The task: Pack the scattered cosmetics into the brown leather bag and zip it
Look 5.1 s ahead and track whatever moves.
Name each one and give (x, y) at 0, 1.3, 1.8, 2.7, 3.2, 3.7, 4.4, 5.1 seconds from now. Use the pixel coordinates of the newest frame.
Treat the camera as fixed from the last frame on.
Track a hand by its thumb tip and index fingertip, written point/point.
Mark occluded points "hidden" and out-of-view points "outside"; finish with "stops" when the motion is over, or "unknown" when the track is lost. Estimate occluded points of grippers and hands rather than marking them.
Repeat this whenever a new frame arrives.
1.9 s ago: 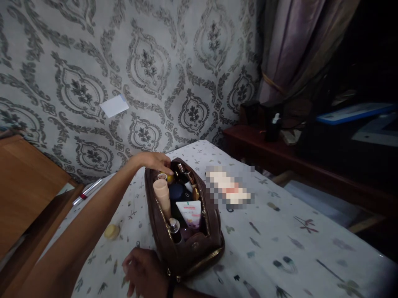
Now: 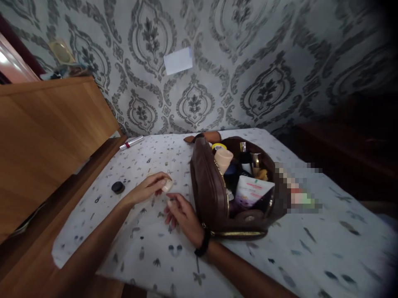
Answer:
small cream jar with gold lid: (167, 185) (261, 133) (235, 155) (234, 161) (233, 158) stops
small cream jar with gold lid: (153, 179) (153, 179) (153, 179) (153, 179) (153, 179) (153, 178) (152, 177) (167, 197)
left hand: (168, 179)/(170, 182) (267, 138)/(257, 132) (237, 159)/(235, 151) (236, 162)/(230, 157) (235, 146)/(228, 142) (164, 164)/(162, 165) (157, 179)/(154, 176) (165, 202)/(171, 190)
right hand: (167, 199)/(165, 199) (164, 207)/(165, 210) (165, 207)/(167, 212) (166, 208)/(167, 212) (165, 208)/(165, 212) (164, 206)/(164, 211) (165, 204)/(164, 207) (168, 198)/(168, 200)

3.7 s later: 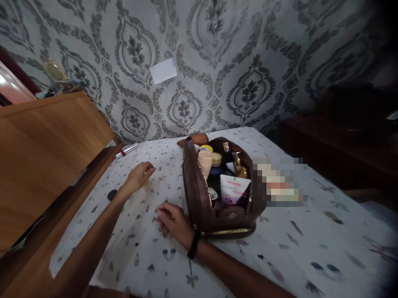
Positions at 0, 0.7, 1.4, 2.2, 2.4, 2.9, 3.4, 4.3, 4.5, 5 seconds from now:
small cream jar with gold lid: (148, 184) (144, 183) (157, 201) (159, 200) (158, 199) (157, 197) (148, 193) (149, 196) stops
amber jar with black lid: (113, 195) (113, 195) (113, 195) (113, 195) (113, 195) (113, 195) (113, 195) (121, 191) (143, 211) (168, 172)
left hand: (155, 168)/(154, 170) (150, 183)/(148, 181) (156, 206)/(162, 193) (156, 200)/(161, 194) (156, 199)/(161, 194) (154, 200)/(160, 189) (149, 197)/(152, 190) (126, 191)/(127, 188) (143, 211)/(150, 198) (164, 176)/(169, 156)
right hand: (155, 210)/(156, 215) (155, 207)/(156, 211) (158, 201)/(159, 204) (163, 198)/(162, 206) (163, 198)/(163, 206) (161, 198)/(160, 202) (157, 199)/(158, 199) (155, 202)/(154, 204) (155, 203)/(152, 206) (208, 197)/(194, 186)

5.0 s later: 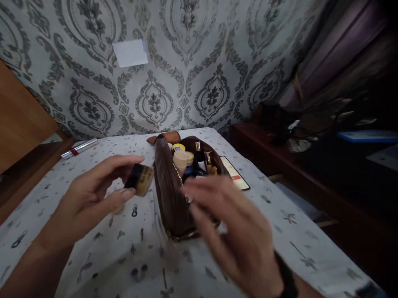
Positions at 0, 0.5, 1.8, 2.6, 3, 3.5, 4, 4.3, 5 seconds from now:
small cream jar with gold lid: (113, 206) (113, 206) (113, 206) (113, 206) (115, 202) (132, 222) (168, 146) (193, 146) (190, 161)
amber jar with black lid: (139, 180) (201, 160) hidden hidden hidden hidden hidden hidden hidden
white and purple tube with pink cap: (202, 191) (202, 191) (207, 199) (200, 184) stops
left hand: (135, 186)/(141, 160) (200, 155)/(206, 156) (193, 176)/(193, 172) (120, 190)/(123, 189) (118, 203)/(115, 205) (128, 229)/(134, 219) (168, 148)/(172, 134) (199, 142)/(195, 144) (189, 163)/(193, 164)
right hand: (190, 208)/(174, 196) (223, 198)/(208, 195) (225, 193)/(209, 190) (209, 187)/(196, 173) (142, 265)/(122, 252) (137, 213)/(126, 226) (147, 209)/(125, 229) stops

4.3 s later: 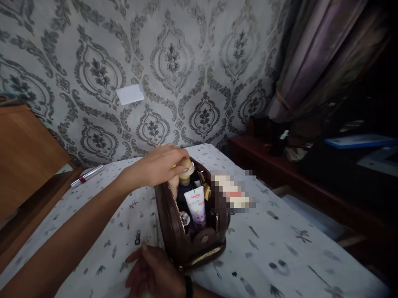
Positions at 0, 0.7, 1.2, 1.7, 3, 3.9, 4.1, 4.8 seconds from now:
small cream jar with gold lid: (185, 167) (187, 182) stops
white and purple tube with pink cap: (197, 206) (197, 206) (197, 206) (197, 206) (198, 209) (203, 216) stops
left hand: (186, 166)/(185, 167) (182, 185)/(187, 185) (168, 155)/(171, 153) (169, 168)/(178, 170) (198, 195)/(197, 200) (201, 207)/(198, 214) (201, 210)/(197, 218) (201, 211)/(201, 214)
right hand: (147, 234)/(125, 262) (146, 236)/(126, 262) (143, 243)/(124, 266) (134, 256)/(118, 276) (140, 259)/(123, 276) (135, 263)/(122, 282) (134, 262)/(121, 279) (139, 263)/(123, 277)

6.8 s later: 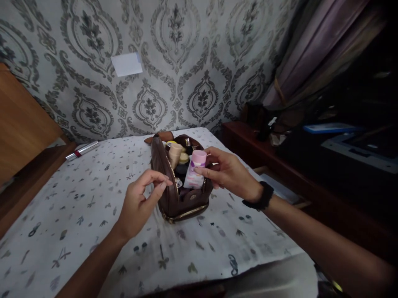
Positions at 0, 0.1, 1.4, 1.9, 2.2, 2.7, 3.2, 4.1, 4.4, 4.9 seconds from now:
white and purple tube with pink cap: (195, 170) (193, 175) (188, 184) stops
silver bottle with red band: (82, 151) (82, 151) (82, 151) (82, 151) (82, 151) (86, 148) (98, 158) (106, 175) (108, 193) (107, 200)
left hand: (164, 181)/(167, 182) (163, 182)/(168, 184) (149, 187)/(155, 190) (121, 180)/(124, 181) (89, 164)/(92, 160) (89, 152)/(85, 146) (95, 146)/(91, 149) (98, 184)/(104, 173) (95, 207)/(102, 192) (78, 198)/(87, 184)
right hand: (192, 169)/(194, 159) (191, 176)/(188, 154) (163, 225)/(170, 234) (110, 209)/(117, 223) (110, 196)/(110, 206) (118, 197)/(114, 210) (119, 195)/(115, 208) (117, 194)/(116, 198) (129, 185)/(124, 193) (118, 201)/(119, 200)

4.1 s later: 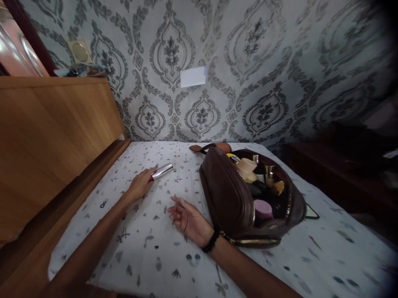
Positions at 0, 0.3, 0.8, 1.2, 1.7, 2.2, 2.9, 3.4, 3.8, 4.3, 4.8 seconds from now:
silver bottle with red band: (159, 174) (165, 193) (167, 200) (165, 208) (164, 206) (164, 204) (163, 207) (164, 210) (221, 225) (323, 190) (283, 181)
left hand: (152, 181)/(157, 172) (155, 202)/(159, 190) (148, 190)/(152, 180) (147, 190)/(151, 190) (146, 193)/(151, 183) (146, 193)/(151, 180) (145, 193)/(149, 191) (147, 192)/(148, 187) (183, 177)/(184, 167) (266, 172)/(272, 163) (257, 173)/(262, 165)
right hand: (178, 197)/(173, 200) (187, 191)/(181, 197) (179, 205)/(178, 204) (172, 213)/(168, 211) (170, 214)/(170, 205) (171, 212)/(171, 204) (172, 215)/(169, 211) (172, 229)/(169, 212) (269, 277)/(228, 212) (326, 203)/(304, 179) (270, 201)/(269, 178)

